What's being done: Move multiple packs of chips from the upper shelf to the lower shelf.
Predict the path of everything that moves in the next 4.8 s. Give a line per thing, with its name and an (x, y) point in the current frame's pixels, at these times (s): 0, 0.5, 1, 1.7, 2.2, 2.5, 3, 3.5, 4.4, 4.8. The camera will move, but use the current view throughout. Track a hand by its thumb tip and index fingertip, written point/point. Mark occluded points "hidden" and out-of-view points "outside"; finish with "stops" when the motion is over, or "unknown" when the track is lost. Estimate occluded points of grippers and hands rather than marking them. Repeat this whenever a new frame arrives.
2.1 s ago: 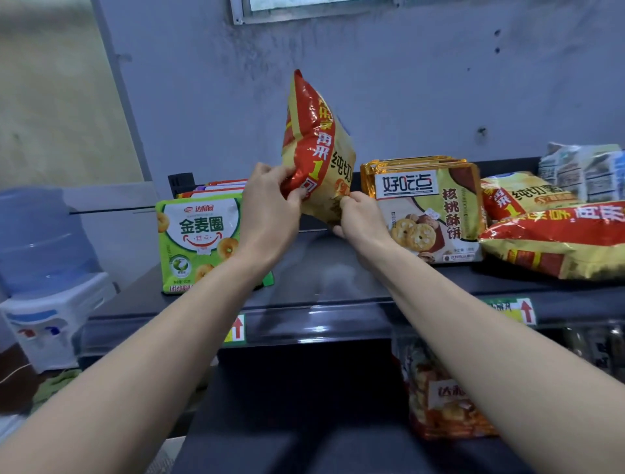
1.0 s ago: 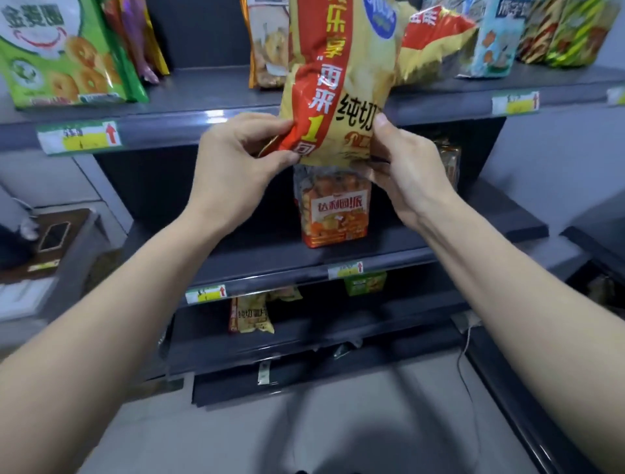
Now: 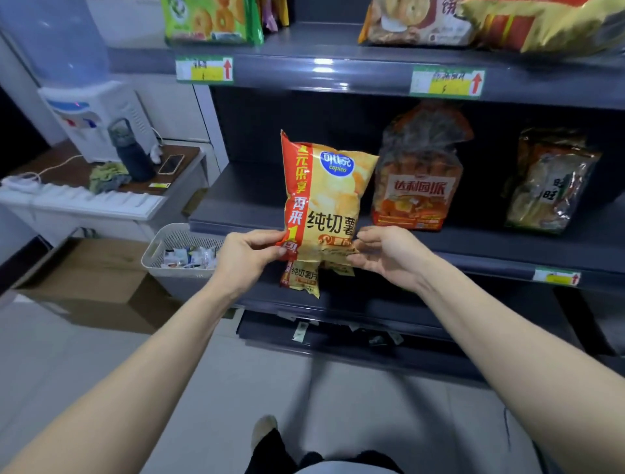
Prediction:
yellow and red chip bag: (325, 203) (273, 179) (277, 157) (286, 155) (284, 145) (284, 145) (285, 129) stops
yellow and red chip bag: (552, 22) (552, 22) (552, 22) (552, 22) (552, 22) (552, 22) (552, 22) (552, 22) (552, 22) (580, 15)
left hand: (282, 252)/(282, 231) (247, 210)/(251, 207) (253, 175)/(255, 180) (267, 172)/(268, 174) (265, 162)/(267, 161) (264, 162)/(263, 161) (265, 171)/(270, 164) (319, 117)/(335, 105) outside outside/(540, 15)
right hand: (357, 238)/(350, 233) (286, 201)/(287, 199) (285, 179)/(291, 177) (289, 177)/(299, 169) (288, 173)/(292, 162) (292, 176)/(303, 169) (292, 181)/(298, 175) (350, 109)/(359, 102) outside outside

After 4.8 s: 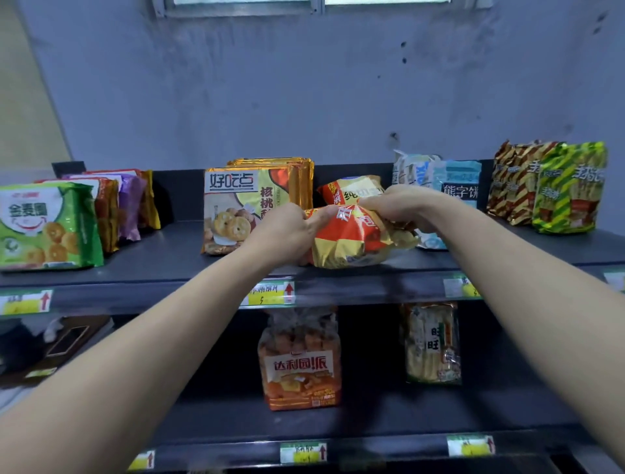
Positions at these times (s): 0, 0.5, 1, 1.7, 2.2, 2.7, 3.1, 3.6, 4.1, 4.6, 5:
yellow and red chip bag: (353, 236) (352, 249) (285, 272) (89, 432) (119, 396) (141, 359) (155, 348) (154, 346) (143, 374) (148, 345) (149, 344)
left hand: (340, 204)/(311, 246) (341, 217)/(319, 253) (263, 282)/(247, 272) (32, 468)/(33, 469) (83, 416)/(88, 413) (112, 374)/(117, 368) (129, 361)/(134, 356) (130, 358)/(132, 358) (122, 378)/(129, 369) (128, 365)/(128, 359) (130, 366)/(127, 357)
right hand: (353, 203)/(367, 224) (345, 218)/(350, 227) (306, 271)/(305, 258) (89, 461)/(100, 422) (118, 415)/(126, 393) (137, 372)/(150, 354) (153, 359)/(165, 348) (153, 360)/(168, 348) (144, 387)/(167, 357) (149, 367)/(169, 343) (153, 370)/(177, 348)

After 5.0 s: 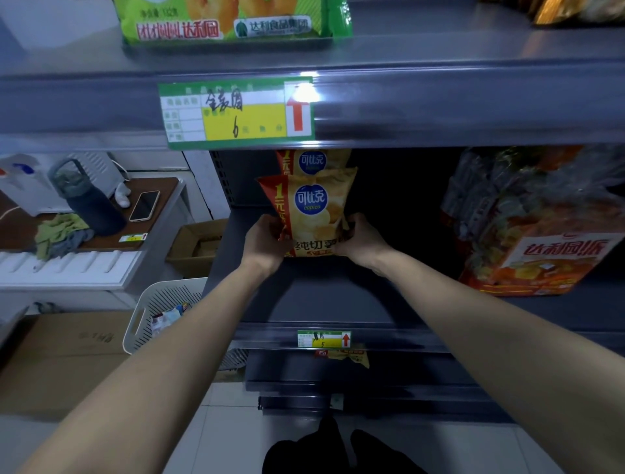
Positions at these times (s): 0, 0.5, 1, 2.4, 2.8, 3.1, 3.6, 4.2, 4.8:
yellow and red chip bag: (311, 213) (313, 214) (311, 199) stops
yellow and red chip bag: hidden hidden hidden outside outside outside outside outside (334, 265)
left hand: (293, 239)/(282, 227) (289, 245)/(278, 238) (374, 282)/(372, 251) outside outside outside unknown
right hand: (329, 245)/(344, 219) (340, 249)/(355, 230) (415, 268)/(414, 241) outside outside outside unknown

